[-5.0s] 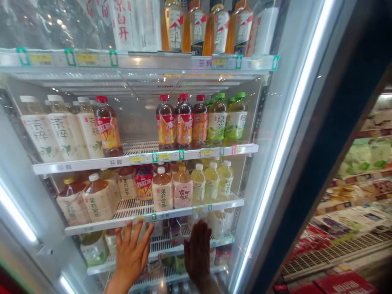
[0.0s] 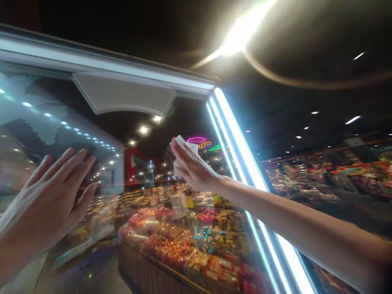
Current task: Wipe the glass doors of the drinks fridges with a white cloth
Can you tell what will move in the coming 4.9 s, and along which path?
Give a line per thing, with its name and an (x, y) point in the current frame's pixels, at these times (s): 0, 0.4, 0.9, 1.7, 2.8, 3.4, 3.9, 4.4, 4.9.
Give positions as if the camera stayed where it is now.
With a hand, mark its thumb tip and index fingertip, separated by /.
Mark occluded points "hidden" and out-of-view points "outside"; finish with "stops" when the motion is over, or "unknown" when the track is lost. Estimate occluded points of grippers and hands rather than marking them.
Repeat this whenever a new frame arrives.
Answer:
white cloth: (186, 155) (194, 143) (182, 135) (64, 236) (176, 261) (232, 235) (219, 293) (173, 261) outside
glass fridge door with light strips: (138, 241) (148, 232) (132, 249) outside outside (189, 292) outside outside outside
left hand: (97, 185)/(97, 158) (127, 174)/(124, 151) (101, 204)/(105, 173) outside/(19, 257) outside/(138, 273) outside/(174, 259) outside/(188, 293) outside outside
right hand: (179, 165)/(177, 138) (185, 146)/(184, 123) (168, 161)/(167, 136) (76, 248)/(69, 207) (172, 287)/(181, 232) (217, 258)/(228, 213) outside/(209, 260) outside/(171, 276) outside

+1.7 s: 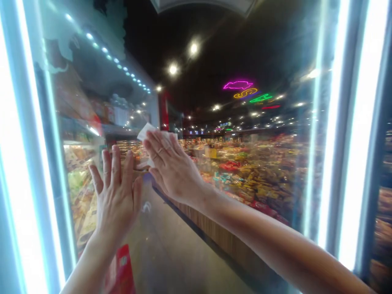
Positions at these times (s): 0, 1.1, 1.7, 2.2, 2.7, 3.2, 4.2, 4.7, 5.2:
white cloth: (152, 140) (232, 175) (292, 166) (265, 198) (226, 175) (176, 186) (198, 227) (282, 203) (306, 179)
glass fridge door with light strips: (187, 204) (205, 192) (243, 192) (232, 195) (212, 194) (186, 200) (179, 197) (225, 183) (248, 175)
left hand: (137, 178)/(129, 148) (205, 198)/(203, 175) (228, 195)/(233, 172) (229, 215)/(238, 194) (196, 216)/(204, 195) (146, 227)/(149, 207) (168, 224)/(173, 204) (247, 218)/(257, 196) (290, 214)/(299, 191)
right hand: (159, 152)/(154, 118) (224, 189)/(240, 156) (267, 180)/(295, 148) (244, 212)/(262, 179) (220, 203)/(230, 181) (170, 214)/(172, 190) (194, 229)/(195, 206) (268, 212)/(285, 192) (293, 198)/(317, 177)

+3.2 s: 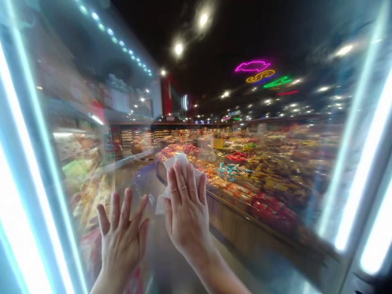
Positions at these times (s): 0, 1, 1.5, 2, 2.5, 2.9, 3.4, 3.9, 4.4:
white cloth: (176, 176) (200, 221) (301, 197) (333, 171) (368, 150) (290, 181) (159, 199) (130, 152) (103, 170)
glass fridge door with light strips: (187, 192) (180, 188) (232, 174) (261, 165) (266, 170) (233, 184) (204, 188) (190, 193) (185, 184)
left hand: (144, 218)/(145, 198) (166, 216)/(172, 196) (256, 213)/(271, 190) (308, 210)/(324, 185) (297, 212)/(313, 189) (230, 215)/(251, 192) (125, 214)/(118, 190) (107, 213)/(91, 192) (104, 208)/(87, 185)
right hand: (169, 205)/(171, 180) (196, 222)/(198, 199) (281, 207)/(306, 185) (313, 192)/(350, 168) (333, 173)/(386, 151) (286, 198)/(280, 197) (166, 193)/(168, 198) (144, 170)/(124, 162) (122, 161)/(99, 155)

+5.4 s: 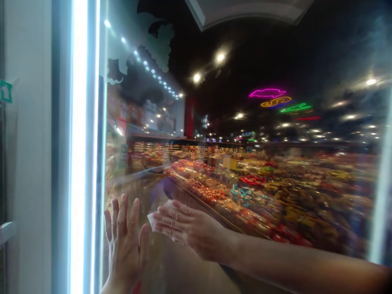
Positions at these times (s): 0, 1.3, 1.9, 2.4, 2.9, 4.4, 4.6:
white cloth: (157, 218) (348, 268) (282, 275) (229, 248) (155, 267) (349, 226) (338, 210)
glass fridge door with light strips: (227, 204) (237, 204) (231, 200) (219, 209) (213, 209) (247, 196) (250, 196)
left hand: (141, 224)/(136, 202) (275, 291)/(294, 270) outside/(246, 272) (177, 287)/(185, 265) (134, 292)/(130, 269) unknown
right hand: (174, 219)/(155, 207) (323, 292)/(350, 266) outside/(284, 273) (217, 285)/(227, 259) outside/(151, 268) (324, 248)/(356, 220) (312, 232)/(331, 192)

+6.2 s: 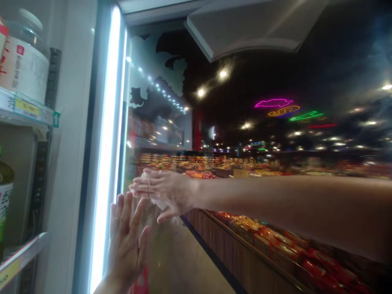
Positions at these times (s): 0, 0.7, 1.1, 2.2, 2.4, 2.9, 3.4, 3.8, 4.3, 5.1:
white cloth: (153, 191) (279, 135) (351, 227) (154, 212) (156, 259) (262, 260) outside (359, 97) (259, 135) (174, 132)
glass fridge door with light strips: (236, 216) (251, 212) (264, 216) (243, 221) (238, 223) (224, 227) (249, 191) (272, 191) (256, 195) (237, 197)
left hand: (145, 224)/(143, 201) (215, 210)/(231, 188) (254, 248)/(278, 224) outside/(142, 279) outside/(137, 277) (169, 293)/(172, 269) (240, 215)/(261, 190) (251, 144)/(265, 118) (220, 123)/(216, 104) (165, 116)/(159, 99)
right hand: (152, 211)/(132, 180) (256, 155)/(267, 110) (340, 241)/(360, 196) (143, 259)/(138, 217) (146, 286)/(131, 248) (252, 278)/(258, 247) (343, 189)/outside (313, 117)/(339, 78) (260, 125)/(260, 86) (172, 118)/(166, 94)

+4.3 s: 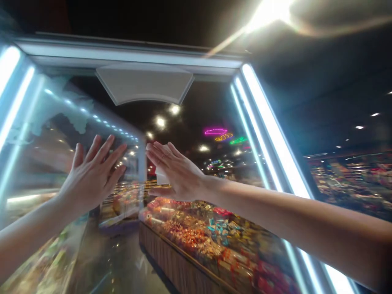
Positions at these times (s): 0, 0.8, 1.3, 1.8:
white cloth: (161, 173) (82, 173) hidden hidden
glass fridge door with light strips: (153, 241) (137, 248) (130, 243) (158, 223)
left hand: (123, 164)/(125, 145) (50, 161)/(56, 141) (87, 168)/(86, 143) (149, 152)/(145, 132)
right hand: (157, 165)/(159, 131) (75, 159)/(74, 134) (149, 112)/(158, 96) (216, 130)/(224, 110)

